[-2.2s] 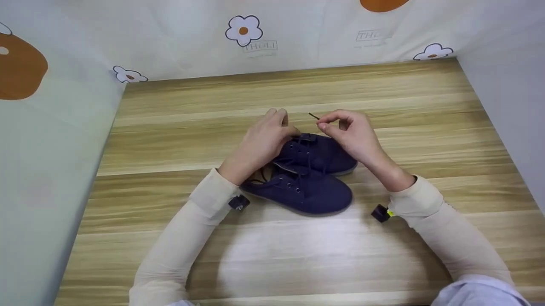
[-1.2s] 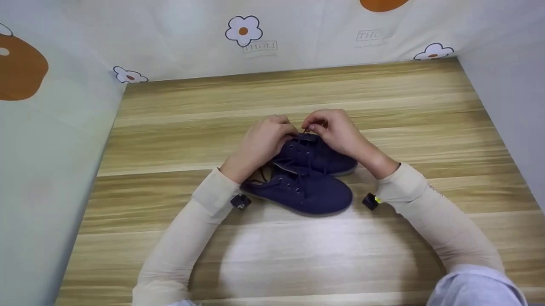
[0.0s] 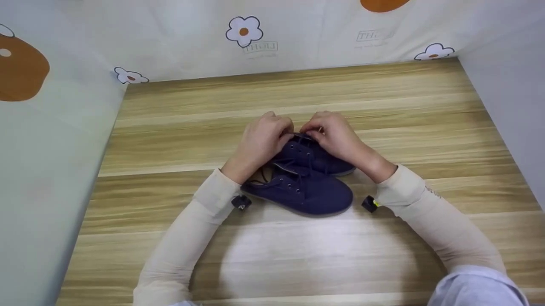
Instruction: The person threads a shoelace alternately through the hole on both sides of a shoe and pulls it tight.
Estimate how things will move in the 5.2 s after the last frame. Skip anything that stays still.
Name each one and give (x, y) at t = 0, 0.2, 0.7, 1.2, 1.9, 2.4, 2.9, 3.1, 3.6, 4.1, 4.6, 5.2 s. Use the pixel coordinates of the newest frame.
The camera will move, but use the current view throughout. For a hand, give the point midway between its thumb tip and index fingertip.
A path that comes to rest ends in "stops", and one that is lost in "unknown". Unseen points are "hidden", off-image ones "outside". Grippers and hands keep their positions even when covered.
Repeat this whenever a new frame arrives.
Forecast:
dark navy shoelace: (301, 136) (301, 137) (302, 140) (302, 139) (304, 138) (305, 138) (305, 138) (305, 136) (304, 135) (304, 135) (303, 133) (271, 129)
left hand: (287, 137) (287, 138) (292, 136) (294, 137) (295, 141) (295, 138) (296, 138) (297, 136) (297, 135) (296, 136) (293, 135) (255, 106)

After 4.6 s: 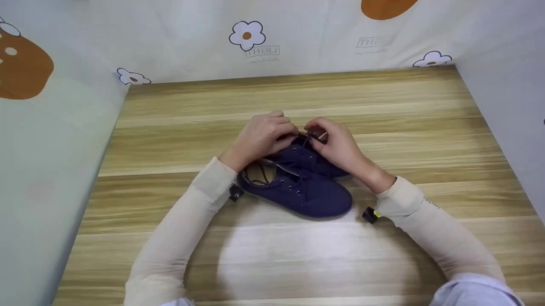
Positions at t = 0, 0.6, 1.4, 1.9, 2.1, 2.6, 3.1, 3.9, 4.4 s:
dark navy shoelace: (304, 136) (273, 131) (301, 135) (306, 137) (307, 138) (303, 135) (297, 135) stops
left hand: (294, 137) (257, 108) (291, 144) (298, 144) (300, 142) (286, 138) (276, 133) (275, 133) (280, 137)
right hand: (305, 136) (306, 139) (316, 142) (309, 140) stops

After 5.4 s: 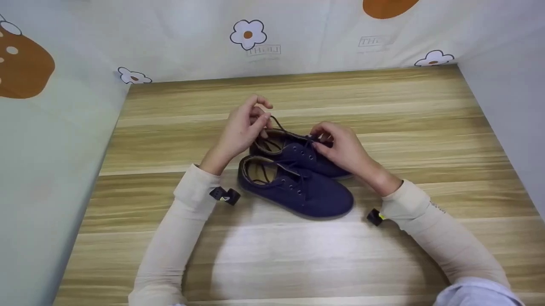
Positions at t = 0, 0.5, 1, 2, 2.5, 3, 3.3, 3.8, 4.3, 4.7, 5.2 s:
dark navy shoelace: (282, 128) (282, 128) (290, 130) (306, 141) (300, 141) (299, 140) (300, 139) (300, 133) (301, 137) (291, 127) (283, 128)
left hand: (267, 116) (279, 151) (288, 153) (301, 149) (290, 144) (293, 150) (293, 148) (298, 151) (301, 147) (274, 144) (263, 117)

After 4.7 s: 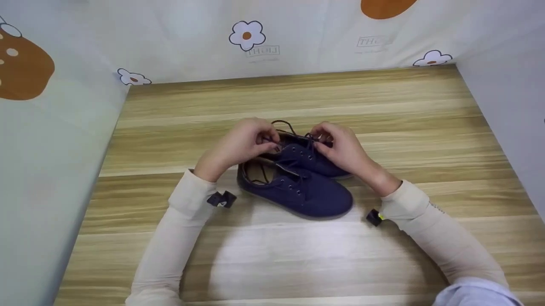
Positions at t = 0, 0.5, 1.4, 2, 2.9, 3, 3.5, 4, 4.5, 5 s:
left hand: (273, 145) (262, 118) (266, 140) (260, 137) (284, 127) (284, 127) (278, 115) (282, 125) (287, 123) (279, 111)
right hand: (310, 141) (310, 141) (309, 142) (309, 142) (304, 140) (300, 142) (297, 142) (292, 141) (291, 142) (295, 133)

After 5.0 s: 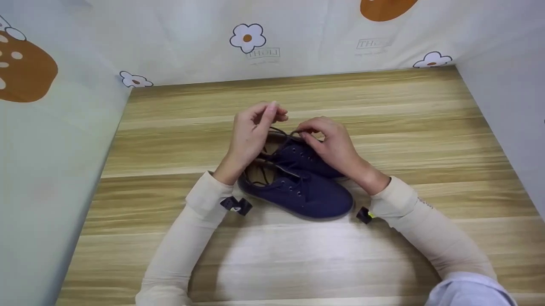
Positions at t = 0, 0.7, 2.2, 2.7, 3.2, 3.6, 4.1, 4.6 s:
dark navy shoelace: (286, 135) (294, 138) (296, 136) (295, 128) (266, 106) (247, 102) (256, 132) (286, 132)
left hand: (279, 112) (287, 139) (297, 140) (292, 117) (215, 72) (173, 71) (259, 111) (271, 144)

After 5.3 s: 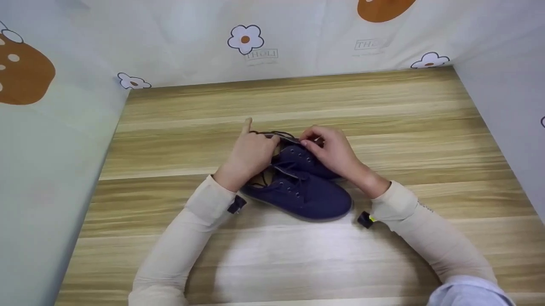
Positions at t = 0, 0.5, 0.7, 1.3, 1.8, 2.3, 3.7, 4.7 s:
dark navy shoelace: (280, 133) (285, 130) (284, 130) (288, 135) (286, 130) (288, 135) (285, 133) (293, 146)
left hand: (268, 148) (277, 142) (279, 145) (277, 140) (283, 130) (285, 147) (288, 149) (292, 147)
right hand: (297, 143) (297, 143) (297, 144) (294, 148) (292, 153) stops

